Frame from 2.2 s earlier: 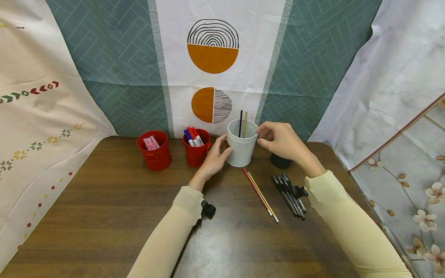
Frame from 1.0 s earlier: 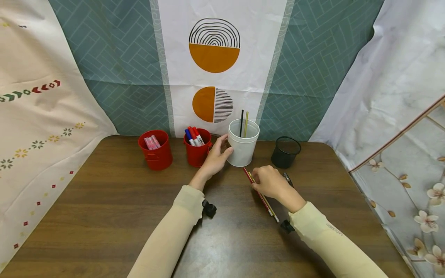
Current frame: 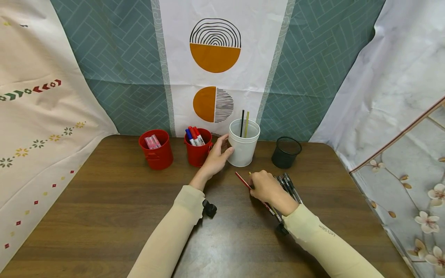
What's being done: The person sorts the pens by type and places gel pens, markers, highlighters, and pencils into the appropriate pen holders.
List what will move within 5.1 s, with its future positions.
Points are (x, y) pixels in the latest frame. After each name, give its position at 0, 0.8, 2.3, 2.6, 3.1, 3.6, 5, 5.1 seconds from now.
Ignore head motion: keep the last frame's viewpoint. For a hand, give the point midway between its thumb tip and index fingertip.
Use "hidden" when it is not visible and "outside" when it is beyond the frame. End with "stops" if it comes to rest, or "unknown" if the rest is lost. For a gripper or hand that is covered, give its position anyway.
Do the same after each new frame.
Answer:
red pencil: (254, 193) (253, 183) (267, 109) (265, 104) (254, 110) (249, 117) (234, 126) (234, 126)
right hand: (249, 189) (250, 180) (264, 110) (262, 104) (252, 108) (247, 115) (257, 122) (259, 124)

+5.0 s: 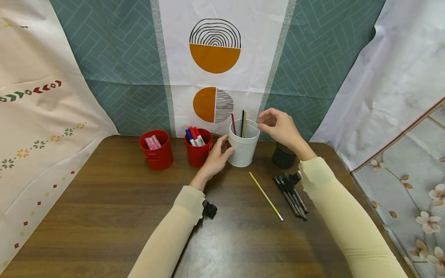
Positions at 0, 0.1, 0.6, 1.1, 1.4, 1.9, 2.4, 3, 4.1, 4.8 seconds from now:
yellow pencil: (266, 196) (266, 196) (266, 196) (266, 196) (266, 196) (265, 196) (267, 195) (263, 191) (266, 141) (269, 111)
right hand: (257, 122) (259, 124) (262, 143) (263, 169) (261, 181) (259, 189) (260, 190) (259, 187) (264, 140) (266, 110)

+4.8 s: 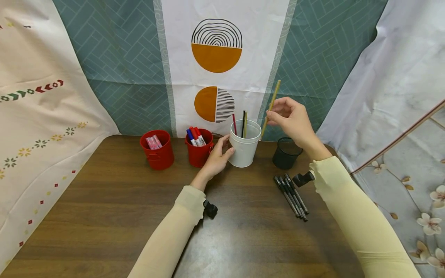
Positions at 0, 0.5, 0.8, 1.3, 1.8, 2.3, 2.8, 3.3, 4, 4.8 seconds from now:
yellow pencil: (270, 110) (262, 106) (256, 108) (250, 116) (249, 120) (248, 121) (251, 136) stops
left hand: (230, 142) (230, 142) (230, 142) (230, 142) (230, 142) (230, 142) (230, 142) (230, 141) (232, 136) (240, 127)
right hand: (267, 110) (258, 104) (254, 105) (248, 113) (247, 118) (246, 119) (248, 118) (264, 122) (290, 145) (305, 157)

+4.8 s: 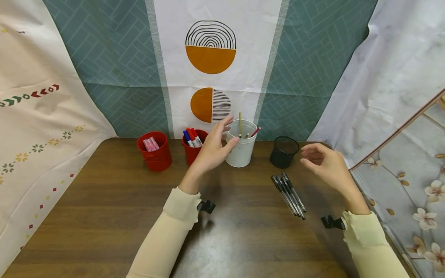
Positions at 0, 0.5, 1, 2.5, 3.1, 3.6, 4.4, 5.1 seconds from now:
left hand: (235, 127) (246, 133) (255, 140) (272, 150) (274, 147) (277, 148) unknown
right hand: (300, 156) (302, 162) (301, 164) (292, 181) (289, 187) (286, 191) (283, 194) (282, 200)

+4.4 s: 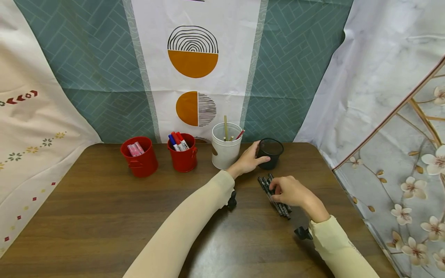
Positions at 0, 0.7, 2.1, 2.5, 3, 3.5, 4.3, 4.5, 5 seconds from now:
black gel pen: (270, 196) (269, 198) (284, 166) (295, 148) (293, 132) (284, 133) (280, 135) (279, 138) (266, 143)
right hand: (268, 195) (268, 201) (284, 171) (292, 152) (289, 135) (281, 136) (279, 138) (278, 138) (285, 139)

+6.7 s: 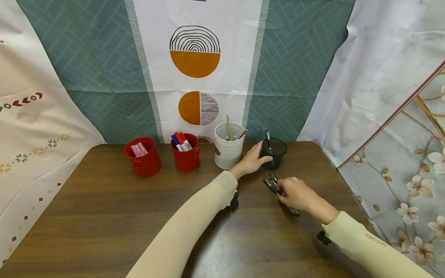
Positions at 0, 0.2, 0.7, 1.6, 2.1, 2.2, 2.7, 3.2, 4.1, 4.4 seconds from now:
black gel pen: (280, 196) (277, 197) (276, 200) (293, 172) (303, 147) (303, 143) (297, 131) (290, 130) (285, 132) (276, 141)
right hand: (276, 195) (276, 199) (276, 201) (292, 174) (301, 150) (301, 147) (294, 134) (288, 134) (284, 135) (282, 136)

